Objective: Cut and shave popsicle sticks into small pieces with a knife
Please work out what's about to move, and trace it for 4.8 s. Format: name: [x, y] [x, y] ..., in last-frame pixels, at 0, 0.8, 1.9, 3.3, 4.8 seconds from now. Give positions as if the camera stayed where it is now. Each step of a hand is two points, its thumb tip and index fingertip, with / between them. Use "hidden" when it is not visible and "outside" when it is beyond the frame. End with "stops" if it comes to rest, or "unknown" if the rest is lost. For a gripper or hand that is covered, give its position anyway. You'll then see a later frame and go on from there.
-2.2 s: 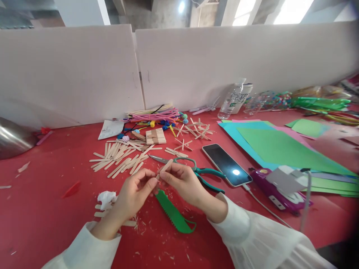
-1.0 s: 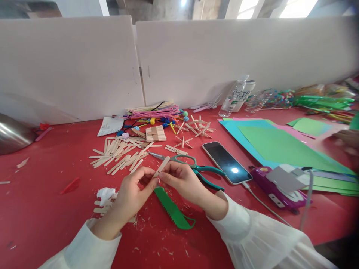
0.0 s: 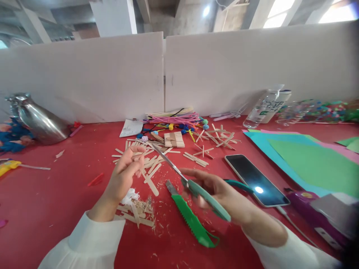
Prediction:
green-handled scissors: [190, 185] [174, 218] [175, 214] [179, 210] [178, 215]
left hand: [143, 160]/[145, 154] [141, 158]/[144, 160] [145, 161]/[148, 162] [150, 160]/[154, 159] [148, 158]/[151, 160]
right hand: [195, 201]/[181, 173] [178, 222]/[172, 230] [173, 218]/[170, 227] [175, 212]/[179, 231] [173, 218]/[172, 225]

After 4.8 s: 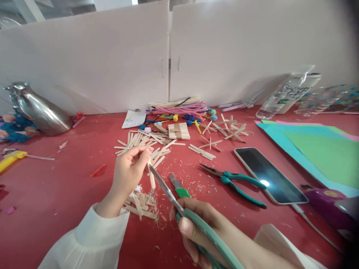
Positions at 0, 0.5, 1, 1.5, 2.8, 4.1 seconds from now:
green-handled scissors: [183, 213] [183, 212] [183, 214] [184, 211] [184, 213] [196, 190]
right hand: [178, 217]/[176, 221] [178, 214]/[174, 221] [175, 219]/[176, 225] [178, 214]/[179, 226] [178, 218]/[178, 223] [191, 192]/[186, 204]

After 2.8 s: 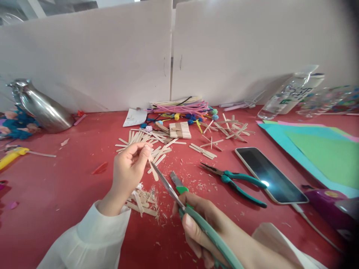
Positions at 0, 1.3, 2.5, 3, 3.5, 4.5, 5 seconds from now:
wooden popsicle stick: [153, 167] [152, 165] [165, 150] [168, 151] [168, 153] [171, 149] [163, 152]
green-handled scissors: [185, 210] [197, 188] [189, 200] [191, 201] stops
left hand: [148, 147]/[151, 148] [148, 147]/[150, 148] [156, 149]/[151, 153] [155, 149]/[150, 151] [155, 149]/[149, 151] [163, 154]/[161, 148] [155, 152]/[157, 150]
right hand: [180, 214]/[179, 220] [193, 189]/[187, 201] [204, 195]/[177, 226] [202, 188]/[195, 252] [200, 187]/[170, 216] [188, 202]/[178, 212] [199, 193]/[175, 226]

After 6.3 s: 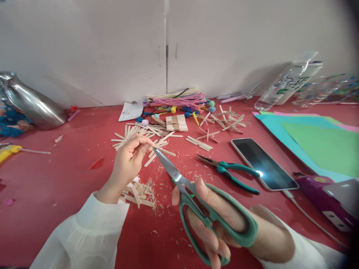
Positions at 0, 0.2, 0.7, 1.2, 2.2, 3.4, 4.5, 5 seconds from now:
wooden popsicle stick: [164, 150] [165, 148] [172, 143] [165, 146] [187, 149] [165, 155] [169, 163] [170, 161]
green-handled scissors: [190, 194] [189, 193] [182, 206] [199, 158] [203, 165] stops
green utility knife: [176, 177] [176, 177] [176, 177] [176, 177] [213, 163] [200, 162] hidden hidden
left hand: [149, 144]/[155, 147] [149, 144]/[154, 147] [164, 152]/[162, 149] [155, 148]/[153, 150] [187, 155]/[182, 154] [173, 148]/[168, 150] [169, 155]/[168, 158] [171, 158]/[170, 160]
right hand: [193, 179]/[175, 216] [192, 181]/[177, 216] [169, 223]/[174, 213] [203, 166]/[202, 158] [191, 137]/[195, 146] [188, 162]/[182, 155] [194, 183]/[172, 162] [196, 185]/[173, 162]

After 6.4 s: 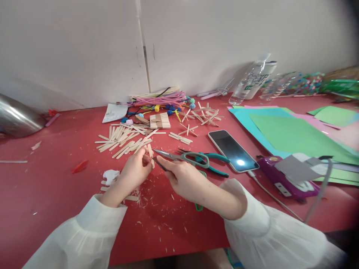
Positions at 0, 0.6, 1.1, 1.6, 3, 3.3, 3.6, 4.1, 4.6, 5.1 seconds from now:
wooden popsicle stick: [151, 155] [152, 155] [149, 156] [150, 156] [149, 165] [149, 164] [152, 166] [151, 165] [148, 161] [149, 162]
green utility knife: [171, 176] [174, 179] [176, 183] [175, 176] hidden hidden hidden hidden hidden hidden
left hand: [152, 163]/[151, 158] [152, 163]/[152, 160] [150, 163]/[153, 156] [152, 161]/[154, 157] [149, 150]/[149, 152] [151, 150]/[151, 152] [156, 152]/[157, 156] [152, 151]/[153, 154] [147, 148]/[148, 151] [149, 150]/[150, 152]
right hand: [170, 173]/[157, 159] [176, 177]/[157, 159] [165, 173]/[152, 159] [166, 171]/[153, 156] [170, 176]/[152, 162] [172, 177]/[153, 161] [175, 181]/[156, 162] [174, 181]/[155, 164] [173, 176]/[154, 161] [171, 175]/[154, 160]

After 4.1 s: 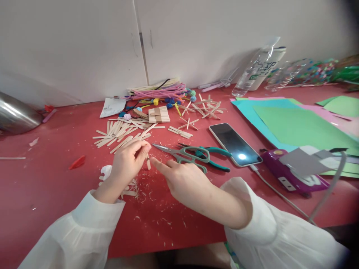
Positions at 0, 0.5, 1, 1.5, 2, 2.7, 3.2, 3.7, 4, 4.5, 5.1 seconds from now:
green utility knife: hidden hidden hidden hidden [177, 182] hidden hidden hidden [176, 175] [174, 175] [172, 175]
left hand: [149, 146]/[151, 149] [144, 143]/[146, 146] [146, 145]/[148, 147] [146, 147]/[148, 149] [144, 146]/[145, 149] [145, 147]/[146, 149] [143, 152]/[148, 149] [143, 156]/[150, 149] stops
right hand: [172, 176]/[153, 159] [171, 171]/[152, 156] [169, 170]/[152, 155] [172, 175]/[152, 157] [163, 171]/[148, 157] [170, 173]/[151, 157] [172, 174]/[152, 158] [169, 173]/[153, 156] stops

